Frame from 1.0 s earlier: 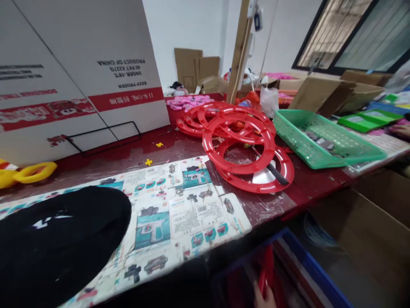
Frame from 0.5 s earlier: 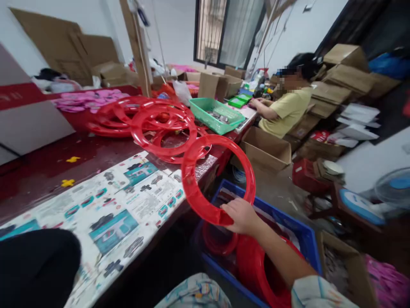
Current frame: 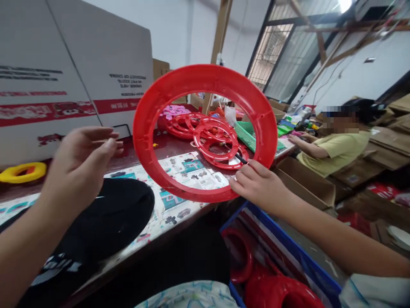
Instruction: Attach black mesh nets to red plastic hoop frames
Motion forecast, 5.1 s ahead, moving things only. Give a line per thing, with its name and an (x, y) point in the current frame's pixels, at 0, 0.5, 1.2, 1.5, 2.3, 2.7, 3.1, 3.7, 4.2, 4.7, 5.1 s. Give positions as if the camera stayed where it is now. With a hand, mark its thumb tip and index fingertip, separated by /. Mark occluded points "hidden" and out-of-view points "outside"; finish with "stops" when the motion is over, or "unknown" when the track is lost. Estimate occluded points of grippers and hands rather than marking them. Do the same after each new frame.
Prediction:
red plastic hoop frame: (205, 133) (121, 118) outside outside outside outside outside outside outside outside outside
thin silvery wire: hidden (160, 199) (107, 213) (95, 192) (115, 170) (96, 174) (111, 170) (99, 176) (99, 176) hidden hidden
right hand: (239, 179)/(231, 187) (204, 142)/(206, 150) (61, 215)/(93, 203) (83, 158)/(95, 167) (133, 149)/(138, 138) (94, 175)/(106, 177) (172, 135)/(175, 139) (167, 144)/(165, 136) (104, 175)/(106, 178) (101, 181)/(103, 182) (99, 174)/(105, 176)

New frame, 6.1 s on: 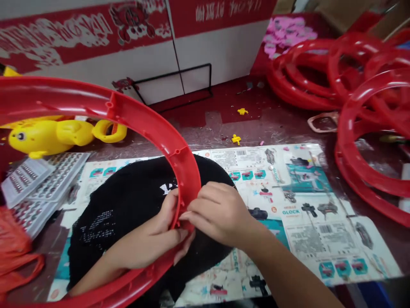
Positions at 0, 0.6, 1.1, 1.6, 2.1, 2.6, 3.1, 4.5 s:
red plastic hoop frame: (77, 195) (42, 255) (29, 262) (13, 273) (21, 282) (16, 283) (26, 290) (36, 291)
left hand: (187, 227)/(190, 191) (193, 233)/(194, 200) (196, 235)/(195, 189) (195, 233)/(187, 205) (199, 237)/(194, 193) (196, 233)/(191, 204) (200, 240)/(193, 200) (202, 233)/(196, 201)
right hand: (182, 211)/(191, 215) (187, 212)/(184, 211) (191, 211)/(190, 213) (186, 217)/(187, 216) (193, 221)/(194, 216) (190, 224)/(192, 221) (192, 214)/(192, 209) (193, 213)/(198, 207)

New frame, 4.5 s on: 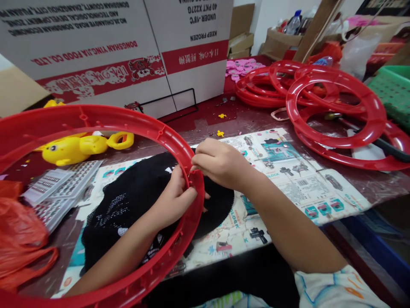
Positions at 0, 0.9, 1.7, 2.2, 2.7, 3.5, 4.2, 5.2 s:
red plastic hoop frame: (88, 210) (92, 212) (97, 218) (91, 220) (91, 219) (97, 214) (119, 205) (117, 204)
left hand: (203, 185)/(195, 167) (202, 181)/(192, 167) (210, 193)/(197, 168) (209, 193)/(197, 168) (209, 195)/(201, 173) (204, 183)/(200, 178) (200, 186)/(203, 184) (205, 186)/(202, 180)
right hand: (193, 161)/(197, 166) (192, 167)/(195, 170) (195, 166)/(195, 170) (200, 163)/(198, 170) (194, 165)/(194, 171) (195, 171)/(191, 177) (189, 167)/(191, 175) (196, 178)/(201, 187)

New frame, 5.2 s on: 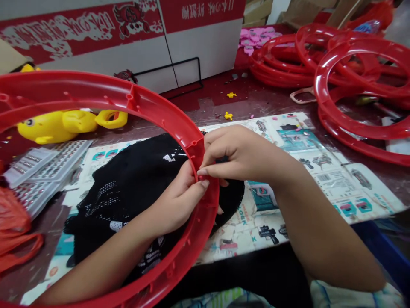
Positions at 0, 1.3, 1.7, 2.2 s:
red plastic hoop frame: (93, 197) (104, 192) (98, 197) (95, 192)
left hand: (213, 177)/(208, 169) (213, 192)/(210, 171) (213, 193)/(206, 170) (217, 183)/(209, 170)
right hand: (202, 167)/(207, 179) (212, 169)/(218, 180) (208, 153)/(204, 170) (202, 152)/(201, 162)

